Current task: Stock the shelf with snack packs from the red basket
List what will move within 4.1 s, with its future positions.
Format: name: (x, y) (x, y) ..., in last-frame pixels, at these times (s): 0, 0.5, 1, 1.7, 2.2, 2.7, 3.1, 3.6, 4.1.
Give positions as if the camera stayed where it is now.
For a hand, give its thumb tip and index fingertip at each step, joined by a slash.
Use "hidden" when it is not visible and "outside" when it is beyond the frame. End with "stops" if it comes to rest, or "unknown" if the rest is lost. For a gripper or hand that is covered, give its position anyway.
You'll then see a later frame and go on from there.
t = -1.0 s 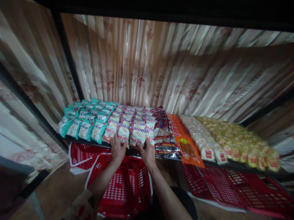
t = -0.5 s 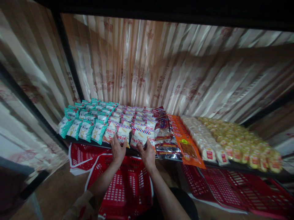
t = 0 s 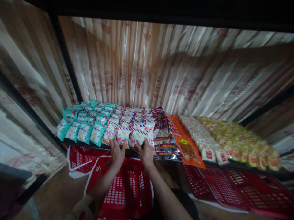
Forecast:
left hand: (124, 142)/(116, 135) (123, 143)/(117, 135) (131, 143)/(125, 134) (131, 142)/(126, 133) (135, 147)/(137, 139) stops
right hand: (138, 144)/(142, 138) (140, 142)/(147, 135) (140, 141)/(145, 134) (140, 141)/(146, 134) (143, 145)/(147, 138) (141, 142)/(144, 134) (146, 148)/(145, 140) (145, 149)/(145, 144) (146, 146)/(148, 138)

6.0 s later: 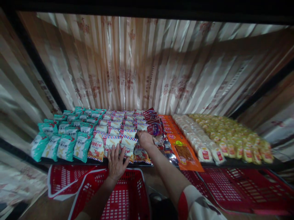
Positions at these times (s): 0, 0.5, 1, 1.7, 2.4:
white snack pack with striped edges: (142, 130) (141, 129) (141, 130) (141, 140) (141, 145)
maroon and silver snack pouch: (144, 156) (144, 156) (144, 156) (144, 156) (123, 213)
right hand: (139, 136)/(136, 137) (140, 135)/(138, 134) (139, 135)/(137, 134) (144, 144)/(140, 138) (137, 178)/(132, 174)

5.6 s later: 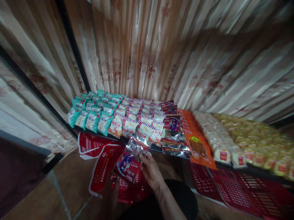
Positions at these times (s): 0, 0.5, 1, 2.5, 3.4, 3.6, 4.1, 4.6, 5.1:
maroon and silver snack pouch: (131, 159) (139, 151) (140, 172) (145, 161) (176, 151) (180, 148) (181, 137) (178, 130) (174, 128)
right hand: (140, 154)/(139, 151) (142, 158)/(144, 153) (143, 177)/(142, 174) (162, 176)/(154, 162) (176, 166)/(168, 158) (181, 159)/(175, 155) (184, 146)/(180, 150) (180, 137)/(176, 140) (175, 133)/(173, 134)

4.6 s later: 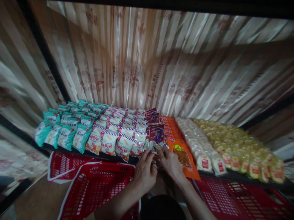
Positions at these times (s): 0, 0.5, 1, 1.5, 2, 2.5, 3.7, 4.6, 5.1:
maroon and silver snack pouch: (156, 141) (153, 139) (153, 139) (153, 139) (153, 138) (153, 139) (184, 132) (176, 122) (181, 120)
left hand: (153, 167)/(155, 154) (151, 162)/(150, 150) (149, 162)/(149, 149) (149, 162)/(150, 149) (150, 161)/(150, 149) (150, 161)/(150, 148) (164, 148)/(160, 137) (157, 146)/(153, 138) (166, 147)/(161, 137)
right hand: (159, 148)/(157, 151) (156, 143)/(155, 145) (154, 144)/(157, 139) (156, 144)/(158, 137) (155, 140)/(160, 136) (156, 138)/(156, 141) (192, 134)/(192, 134) (184, 123)/(184, 123) (192, 121)/(190, 123)

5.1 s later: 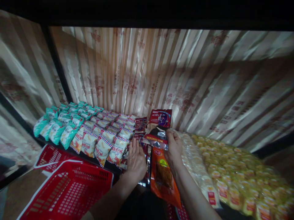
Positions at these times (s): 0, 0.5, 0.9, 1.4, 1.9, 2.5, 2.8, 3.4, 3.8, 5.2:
maroon and silver snack pouch: (158, 128) (145, 138) (144, 140) (144, 142) (140, 151) (140, 149) (141, 148) (140, 148) (141, 146) (138, 145)
left hand: (142, 156)/(141, 145) (147, 159)/(146, 158) (139, 162)/(143, 154) (128, 154)/(132, 154) (128, 151)/(131, 152) (136, 156)/(138, 148) (142, 158)/(138, 147) (142, 156)/(138, 147) (141, 154)/(137, 145) (141, 154)/(137, 143)
right hand: (167, 131)/(167, 133) (154, 138)/(153, 142) (150, 140)/(150, 143) (154, 144)/(153, 147) (148, 153)/(148, 157) (147, 153)/(147, 158) (147, 152)/(147, 156) (147, 152)/(145, 153) (146, 151)/(147, 148) (136, 137)/(133, 134)

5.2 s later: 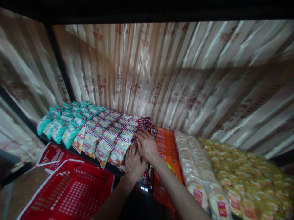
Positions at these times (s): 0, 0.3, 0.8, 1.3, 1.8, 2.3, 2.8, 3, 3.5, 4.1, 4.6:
left hand: (143, 156)/(139, 144) (143, 155)/(140, 145) (141, 153)/(137, 144) (139, 152)/(135, 144) (138, 151)/(136, 143) (138, 153)/(137, 144) stops
right hand: (138, 139)/(135, 135) (136, 137)/(136, 138) (137, 137)/(137, 135) (137, 135)/(137, 135) (137, 134)/(138, 134) (136, 134)/(137, 133) (138, 133)/(138, 130) (142, 133)/(140, 130) (153, 144)/(153, 140) (146, 150)/(146, 154) (146, 145)/(146, 151)

